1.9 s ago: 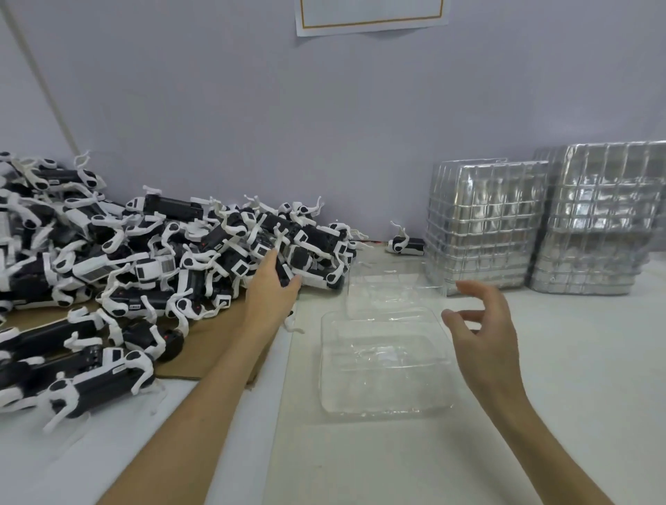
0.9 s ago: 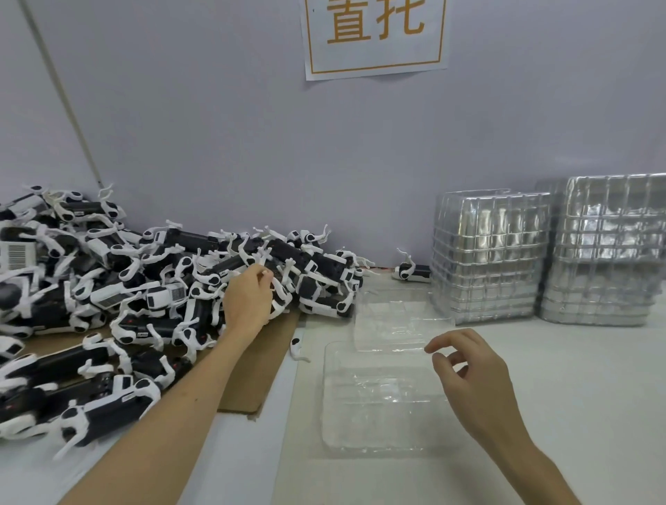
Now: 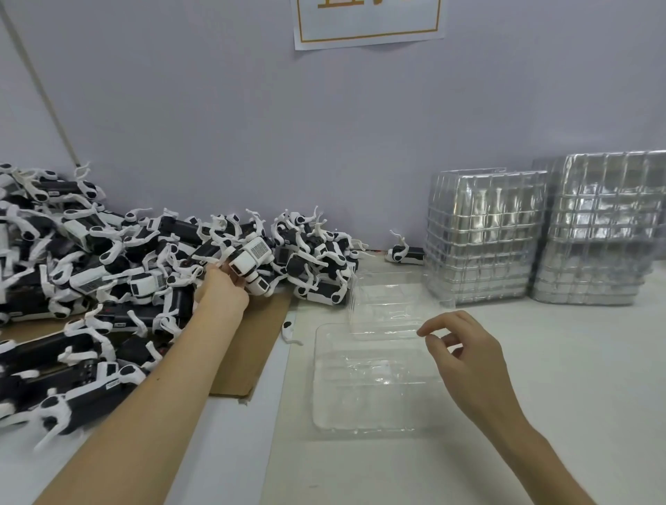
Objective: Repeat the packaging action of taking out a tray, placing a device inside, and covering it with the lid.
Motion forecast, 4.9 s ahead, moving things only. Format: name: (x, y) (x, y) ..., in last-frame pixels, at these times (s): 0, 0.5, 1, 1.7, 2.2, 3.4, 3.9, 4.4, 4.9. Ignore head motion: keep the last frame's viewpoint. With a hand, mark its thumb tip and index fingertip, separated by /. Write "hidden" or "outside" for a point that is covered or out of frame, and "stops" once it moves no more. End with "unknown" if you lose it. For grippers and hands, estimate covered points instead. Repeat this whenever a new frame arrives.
black and white robot dog: (247, 258) (302, 276) (220, 225) (351, 285) (387, 282) (377, 347) (377, 346) (368, 350) (369, 347)
left hand: (218, 264)/(228, 261) (286, 241)/(289, 249) (214, 265)/(223, 249) (316, 309)/(332, 305) (327, 305)/(329, 305) (320, 345)/(334, 324) (326, 344)/(341, 337) (328, 347)/(337, 336) (323, 346)/(316, 317)
right hand: (429, 338)/(419, 341) (429, 340)/(417, 343) (426, 341)/(415, 343) (402, 337)/(436, 265) (434, 308)/(433, 325) (411, 341)/(414, 359) (420, 327)/(413, 330) (411, 340)/(391, 346) (412, 327)/(408, 323)

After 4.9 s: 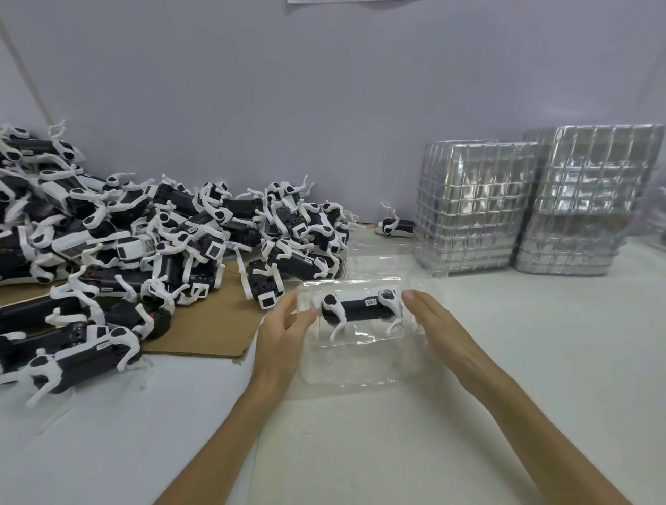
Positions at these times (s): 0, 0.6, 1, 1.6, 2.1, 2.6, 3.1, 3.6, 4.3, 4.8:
black and white robot dog: (360, 309) (363, 298) (360, 294) (354, 300) (359, 300) (373, 316) (389, 310) (452, 299) (566, 277) outside
clear plastic tray: (361, 331) (365, 318) (363, 308) (358, 311) (361, 309) (375, 336) (394, 326) (460, 317) (577, 300) outside
left hand: (317, 307)/(309, 282) (320, 304)/(305, 261) (349, 323)/(305, 266) (346, 326)/(304, 273) (344, 318)/(301, 276) (319, 308)/(318, 294) (341, 321)/(335, 304) (336, 329)/(339, 303) (322, 328)/(334, 310) (324, 330)/(339, 315)
right hand: (403, 289)/(398, 287) (403, 296)/(415, 271) (399, 300)/(421, 260) (394, 304)/(412, 270) (390, 309)/(407, 276) (400, 307)/(420, 280) (375, 315)/(369, 299) (395, 301)/(396, 312) (491, 289)/(496, 273) (418, 302)/(427, 263)

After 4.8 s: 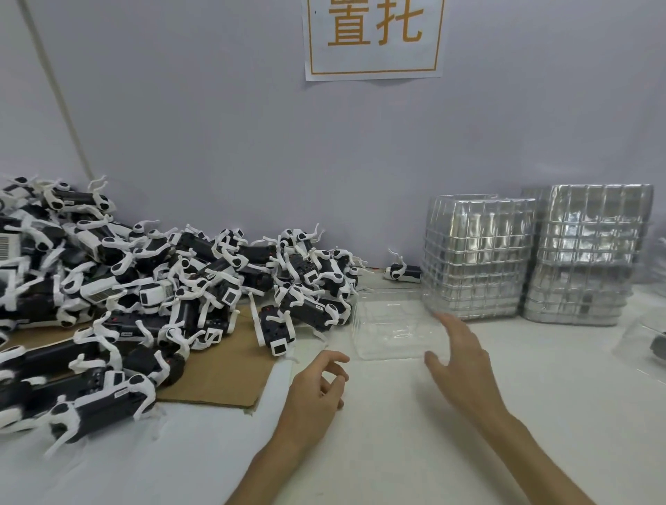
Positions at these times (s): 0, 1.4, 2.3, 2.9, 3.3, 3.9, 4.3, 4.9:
black and white robot dog: (274, 328) (274, 328) (274, 328) (274, 328) (274, 328) (277, 321) (243, 317) (284, 279)
clear plastic tray: (398, 327) (380, 355) (415, 360) (378, 393) stops
left hand: (335, 380)/(350, 366) (331, 358)/(338, 363) (357, 362)/(366, 354) (287, 354)/(271, 338) (290, 366)/(276, 331) (303, 344)/(274, 303) (250, 298)/(212, 298) (275, 281)/(298, 288)
right hand: (429, 353)/(436, 312) (395, 355)/(380, 347) (419, 368)/(421, 356) (382, 375)/(376, 372) (384, 378)/(378, 383) (387, 378)/(383, 389) (386, 378)/(381, 385) (387, 371)/(377, 359)

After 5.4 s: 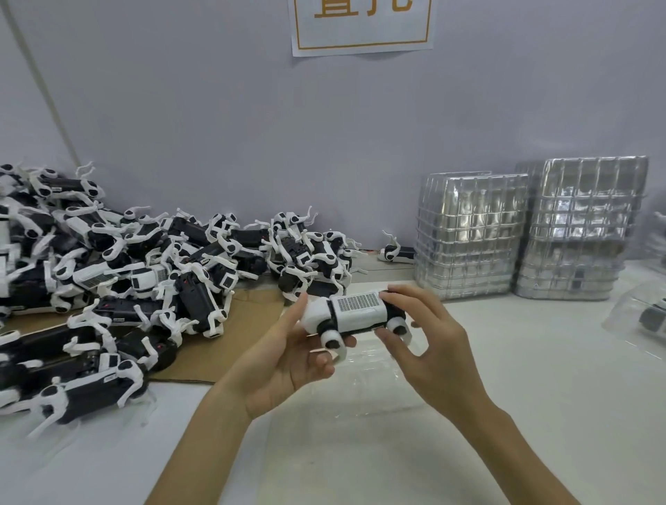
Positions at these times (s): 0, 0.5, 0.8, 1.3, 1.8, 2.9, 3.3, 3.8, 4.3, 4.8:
black and white robot dog: (356, 313) (401, 294) (402, 298) (387, 341) (390, 347) (374, 327) (367, 317) (366, 318) (370, 322) (379, 337)
clear plastic tray: (364, 370) (364, 370) (387, 379) (386, 382) (387, 383) (377, 338) (368, 324) (366, 327) (371, 329) (384, 353)
left hand: (309, 292)/(352, 319) (321, 339)/(309, 310) (346, 355)/(342, 322) (340, 358)/(342, 323) (344, 365)/(354, 337) (329, 337)/(314, 307) (348, 346)/(307, 294) (348, 357)/(306, 302) (337, 336)/(311, 308) (337, 347)/(331, 321)
right hand: (380, 327)/(385, 291) (418, 301)/(425, 287) (421, 303)/(428, 294) (405, 331)/(408, 337) (404, 334)/(409, 340) (419, 309)/(409, 298) (403, 323)/(414, 279) (400, 321)/(412, 284) (399, 314)/(431, 294) (360, 347)/(352, 311)

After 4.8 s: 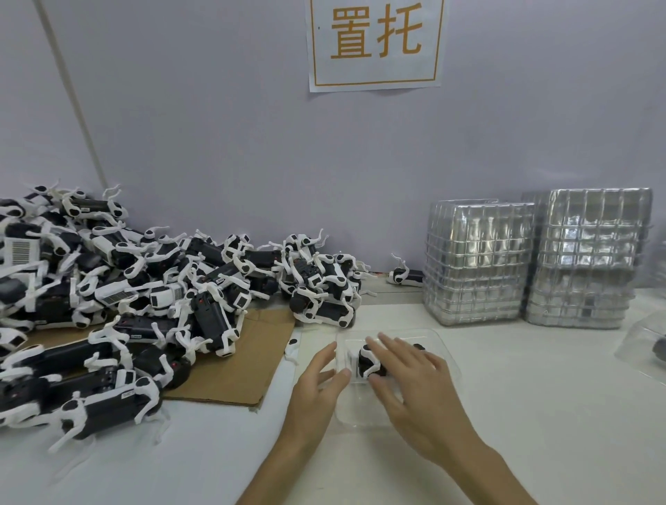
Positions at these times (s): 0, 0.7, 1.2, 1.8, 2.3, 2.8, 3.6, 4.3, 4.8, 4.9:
black and white robot dog: (390, 360) (472, 356) (480, 361) (606, 358) (619, 358) stops
clear plastic tray: (395, 377) (478, 375) (488, 379) (617, 379) (602, 373) stops
nested clear plastic trays: hidden hidden hidden hidden hidden (479, 219) (482, 181) (373, 336) (363, 349) (363, 348)
left hand: (349, 369)/(342, 343) (332, 358)/(332, 349) (334, 359)/(333, 350) (335, 363)/(332, 353) (336, 368)/(332, 355) (339, 372)/(335, 358) (345, 373)/(343, 361) (365, 375)/(379, 373) (373, 380)/(382, 370) (374, 378)/(388, 375)
right hand: (371, 370)/(364, 334) (444, 350)/(441, 364) (364, 359)/(392, 325) (514, 349)/(523, 343) (490, 332)/(488, 321) (455, 248)/(447, 197) (457, 210)/(447, 168) (366, 373)/(393, 311) (378, 377)/(381, 344) (379, 379)/(383, 346)

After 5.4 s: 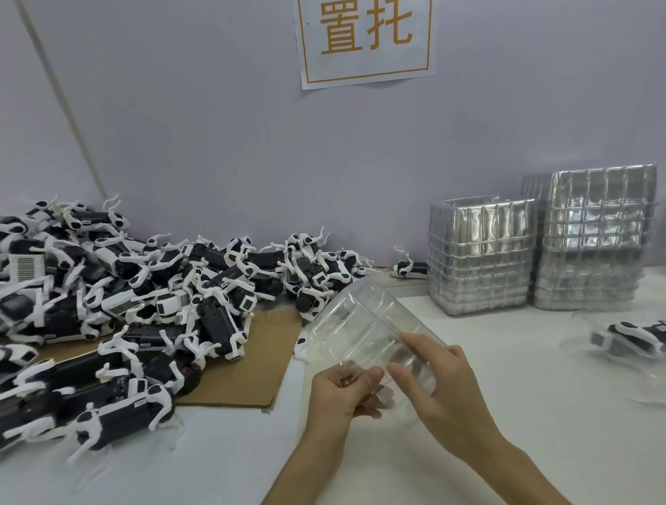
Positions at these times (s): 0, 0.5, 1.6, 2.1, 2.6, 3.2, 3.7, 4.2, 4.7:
nested clear plastic trays: (373, 342) (384, 337) (390, 338) (389, 332) (397, 331) (527, 265) (463, 342) (468, 347) (468, 347)
clear plastic tray: hidden hidden hidden hidden (370, 340) (316, 339) (327, 344) (357, 337) (361, 330)
left hand: (386, 371)/(382, 383) (385, 375)/(393, 366) (382, 363)/(389, 361) (372, 366)/(377, 367) (362, 370)/(366, 373) (308, 356)/(311, 354) (306, 349)/(309, 356) (364, 360)/(352, 373) (370, 364)/(381, 359)
right hand: (390, 366)/(388, 346) (402, 358)/(401, 337) (407, 353)/(407, 328) (407, 352)/(406, 327) (415, 350)/(415, 322) (528, 282)/(530, 275) (449, 363)/(447, 331) (390, 370)/(384, 337) (390, 371)/(388, 326)

